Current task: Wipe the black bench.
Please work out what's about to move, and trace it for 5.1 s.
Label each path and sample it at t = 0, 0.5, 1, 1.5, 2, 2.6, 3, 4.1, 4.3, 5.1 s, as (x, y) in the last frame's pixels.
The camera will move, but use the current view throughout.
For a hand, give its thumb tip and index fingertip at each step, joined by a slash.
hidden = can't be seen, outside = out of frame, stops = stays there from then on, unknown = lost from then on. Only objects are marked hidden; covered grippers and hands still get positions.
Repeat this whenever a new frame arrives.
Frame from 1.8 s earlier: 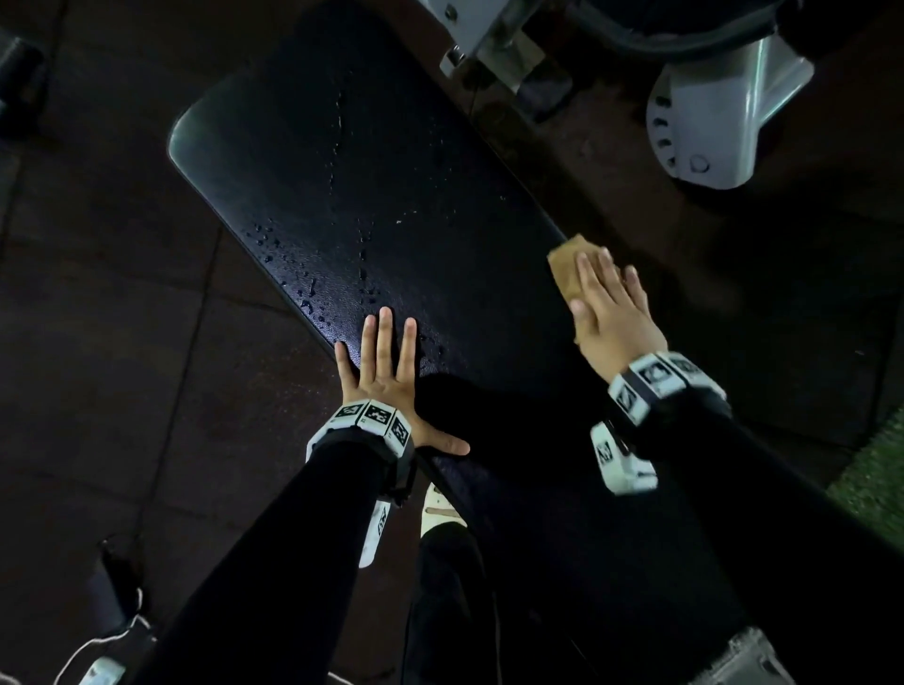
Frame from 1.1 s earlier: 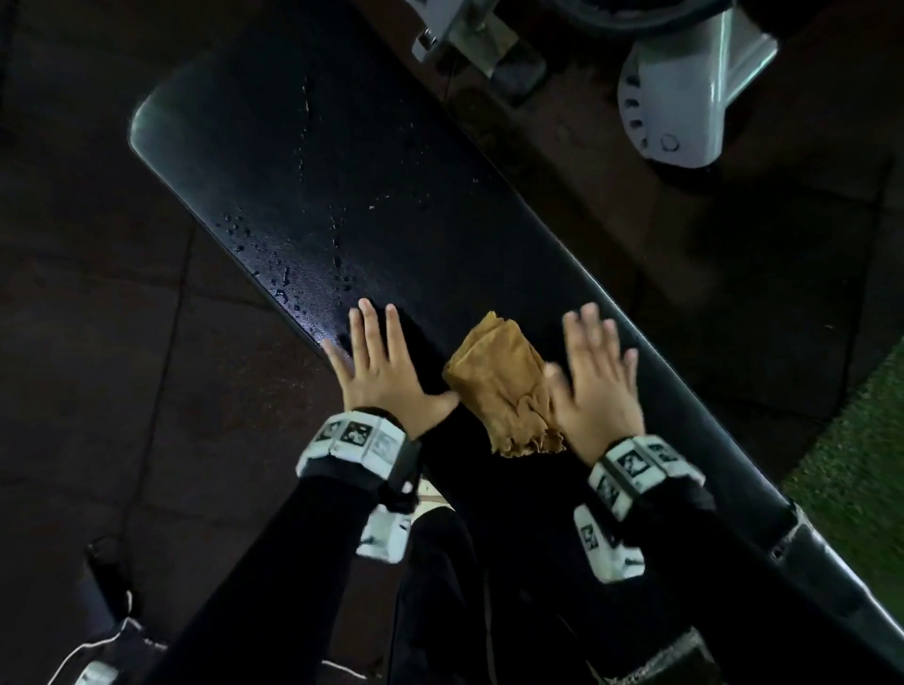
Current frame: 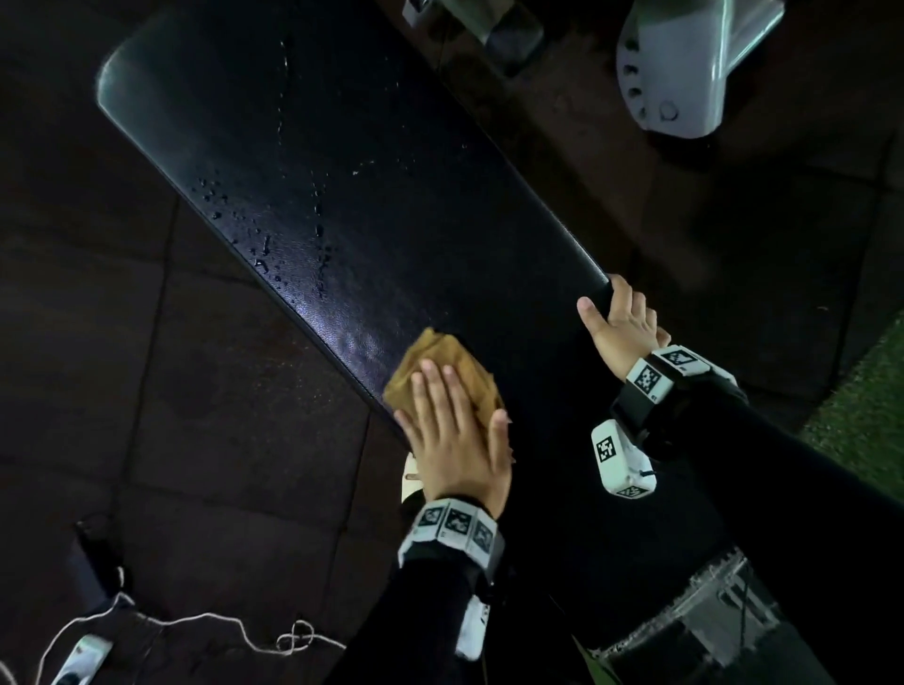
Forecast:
tan cleaning cloth: (444, 387) (371, 282) (448, 352) (378, 379) (361, 365) (348, 350) (243, 234) (232, 205) (261, 168) (266, 193)
left hand: (500, 411)/(445, 372) (407, 302)/(366, 262) (502, 377)/(457, 340) (410, 375)/(348, 365) (367, 353)/(311, 356) (357, 342)/(303, 342) (258, 223)/(197, 216) (276, 204)/(224, 172) (313, 176)/(266, 131) (320, 190)/(260, 158)
right hand: (584, 298)/(612, 275) (583, 298)/(611, 277) (583, 298)/(613, 276) (582, 298)/(618, 264) (470, 272)/(544, 202) (451, 284)/(539, 200) (447, 277)/(531, 196) (447, 274)/(534, 190) stops

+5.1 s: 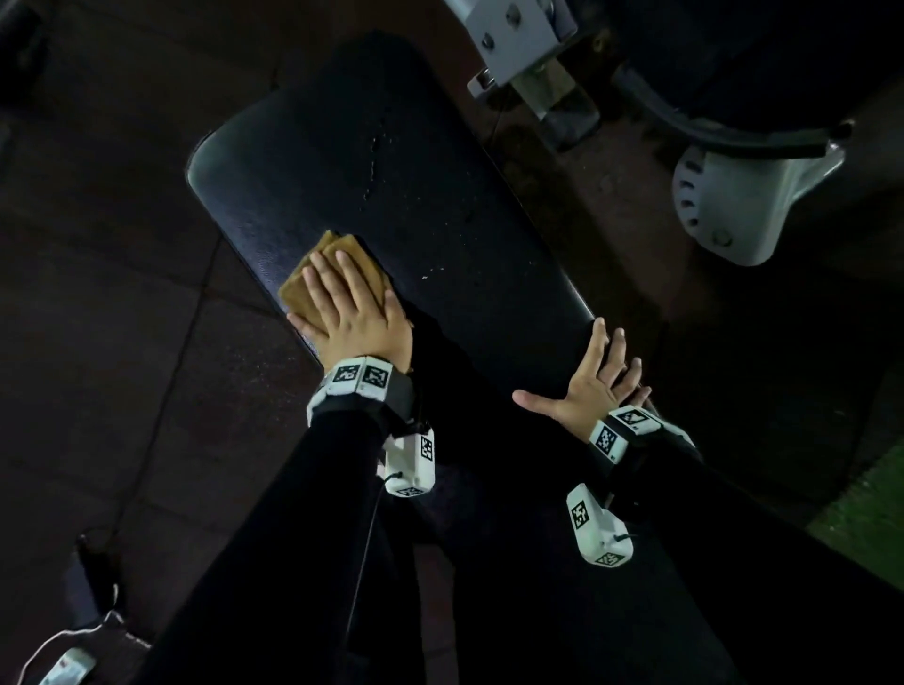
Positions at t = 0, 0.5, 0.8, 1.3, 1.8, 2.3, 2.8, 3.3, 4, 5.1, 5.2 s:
tan cleaning cloth: (335, 285) (413, 316) (413, 316) (430, 223) (531, 310) (496, 205) (465, 257) (520, 228) (354, 87) (425, 132) (414, 105)
left hand: (386, 290)/(334, 254) (370, 271)/(337, 231) (319, 231)/(297, 181) (325, 230)/(301, 176) (324, 228)/(299, 170) (326, 228)/(301, 176) (327, 229)/(303, 177) (300, 196)/(250, 141) (301, 189)/(253, 136) stops
right hand: (503, 396)/(593, 314) (505, 397)/(597, 318) (469, 334)/(524, 281) (382, 250)/(403, 208) (479, 326)/(521, 288) (463, 228)/(485, 176) (426, 285)/(443, 237) (496, 242)/(526, 194) (331, 137)/(324, 80) (409, 180)/(405, 125) (396, 149)/(397, 93)

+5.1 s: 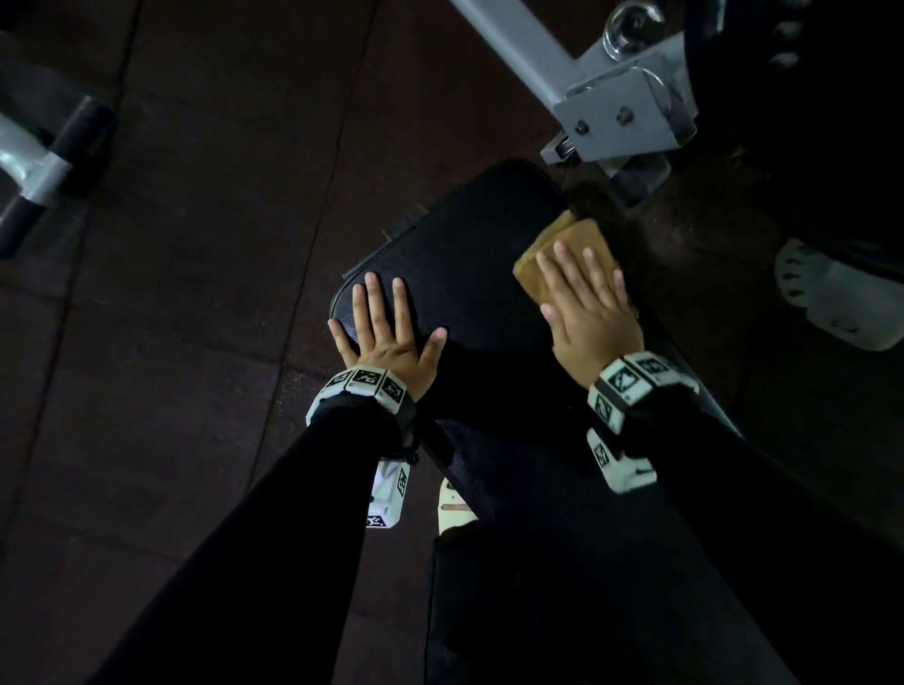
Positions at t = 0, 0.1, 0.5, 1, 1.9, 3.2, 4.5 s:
tan cleaning cloth: (568, 264) (557, 239) (503, 297) (410, 301) (422, 397) (487, 216) (578, 241)
left hand: (444, 324)/(396, 277) (443, 324)/(395, 277) (517, 314)/(462, 267) (438, 296)/(401, 256) (408, 378)/(354, 374) (503, 186)/(464, 172) (621, 266)/(609, 232)
right hand: (549, 308)/(545, 257) (536, 280)/(537, 226) (559, 323)/(583, 275) (595, 337)/(634, 293) (593, 336)/(633, 291) (595, 334)/(642, 290) (598, 335)/(636, 285)

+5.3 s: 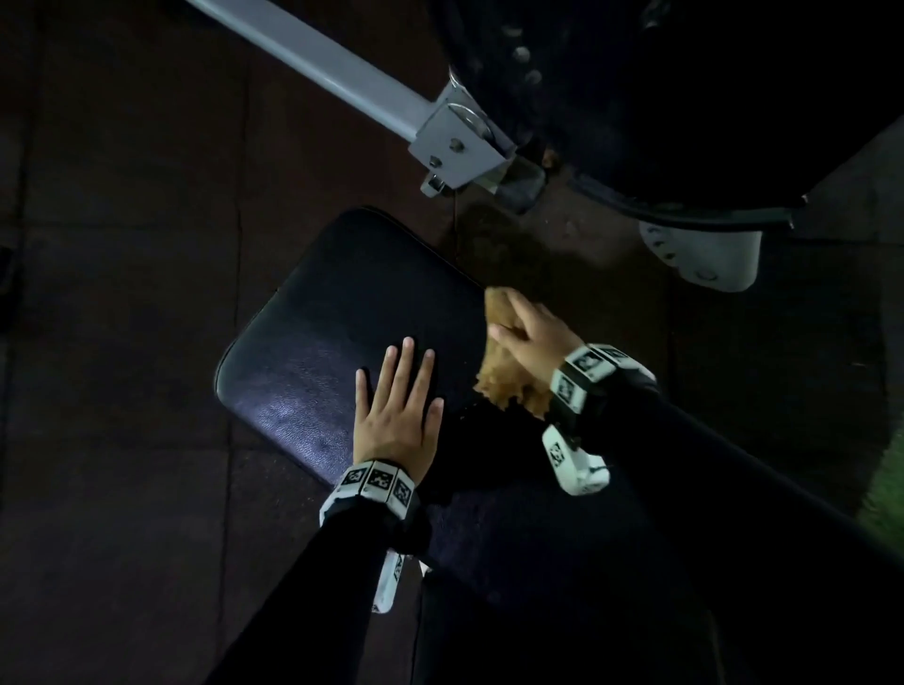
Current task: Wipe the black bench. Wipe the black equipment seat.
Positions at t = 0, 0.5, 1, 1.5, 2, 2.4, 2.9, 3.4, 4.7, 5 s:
tan cleaning cloth: (508, 353) (540, 374) (624, 424) (692, 541) outside hidden hidden hidden hidden hidden
left hand: (435, 396)/(422, 348) (444, 396)/(423, 346) (446, 398)/(428, 350) (484, 474)/(496, 435) outside unknown
right hand: (491, 327)/(503, 289) (516, 351)/(539, 310) (608, 407)/(613, 370) (657, 520)/(652, 455) outside unknown

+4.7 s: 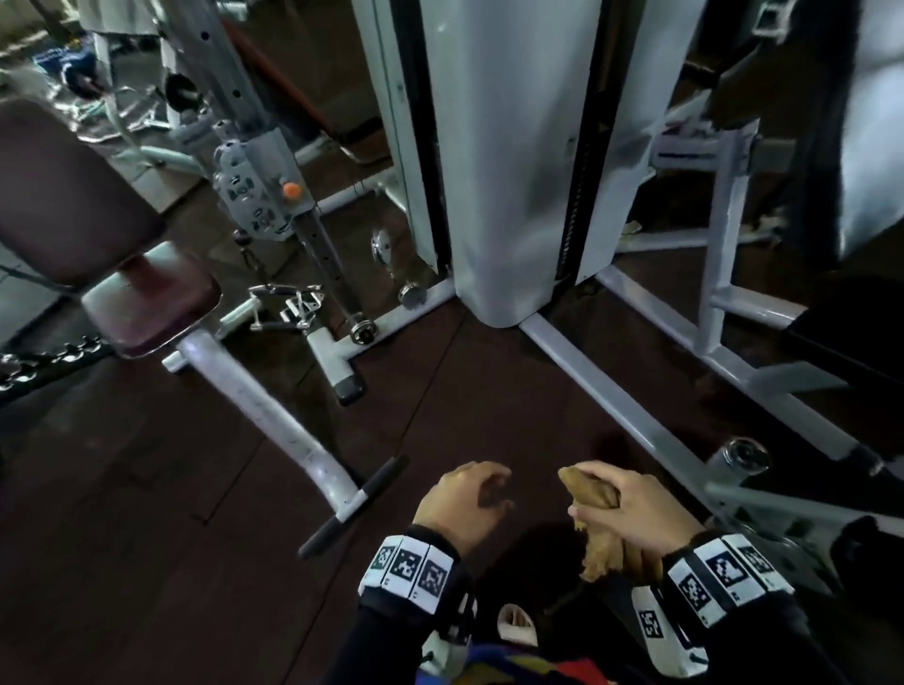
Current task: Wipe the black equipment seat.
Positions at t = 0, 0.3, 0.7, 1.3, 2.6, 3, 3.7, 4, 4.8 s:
tan cleaning cloth: (600, 523) (599, 421) (606, 347) (723, 323) (814, 252) outside outside outside outside
left hand: (509, 502)/(513, 472) (525, 393)/(533, 372) (549, 311)/(562, 298) (667, 285)/(681, 278) (779, 214)/(800, 215) (859, 247)/(879, 248) outside outside (877, 339)/outside
right hand: (565, 515)/(563, 472) (572, 412)/(579, 387) (585, 336)/(600, 317) (704, 306)/(723, 296) (793, 250)/(823, 239) (902, 276)/outside outside outside outside

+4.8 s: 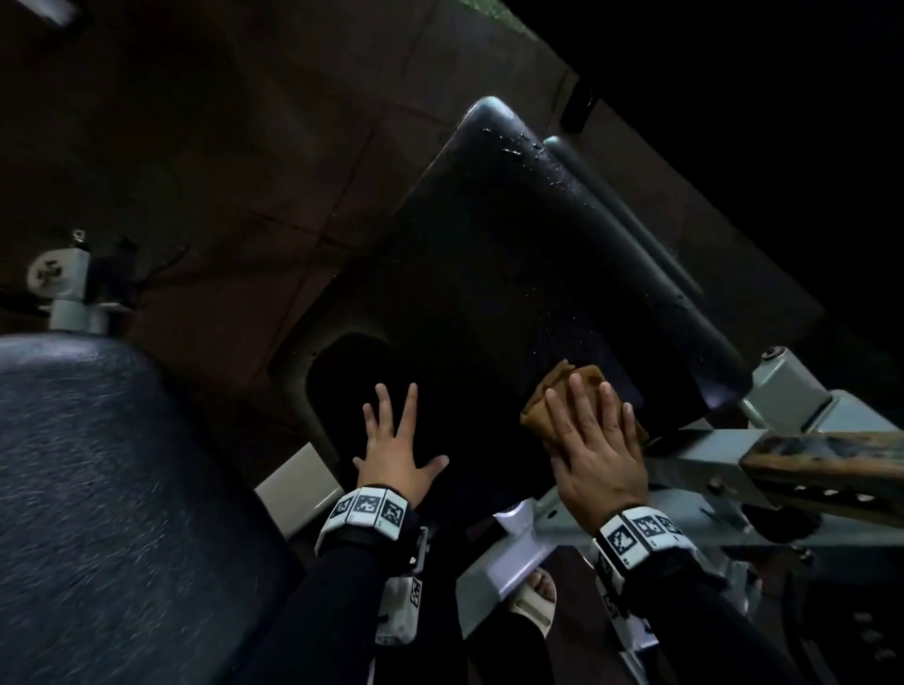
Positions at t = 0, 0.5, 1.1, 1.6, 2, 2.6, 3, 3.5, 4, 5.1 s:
tan cleaning cloth: (573, 407) (510, 449) (521, 385) (578, 395) (514, 447) (541, 324) (470, 363) (514, 295) (521, 362) (458, 207)
left hand: (445, 460)/(409, 385) (444, 462)/(411, 385) (444, 463)/(413, 384) (442, 464)/(411, 385) (443, 464)/(412, 381) (423, 442)/(349, 352) (426, 441)/(354, 351) (427, 440)/(352, 351) stops
right hand: (552, 448)/(555, 392) (497, 488)/(477, 439) (496, 418)/(489, 368) (563, 434)/(564, 377) (510, 497)/(482, 439) (510, 356)/(515, 304) (447, 399)/(436, 359) (484, 323)/(479, 282) (503, 410)/(487, 354) (430, 236)/(428, 193)

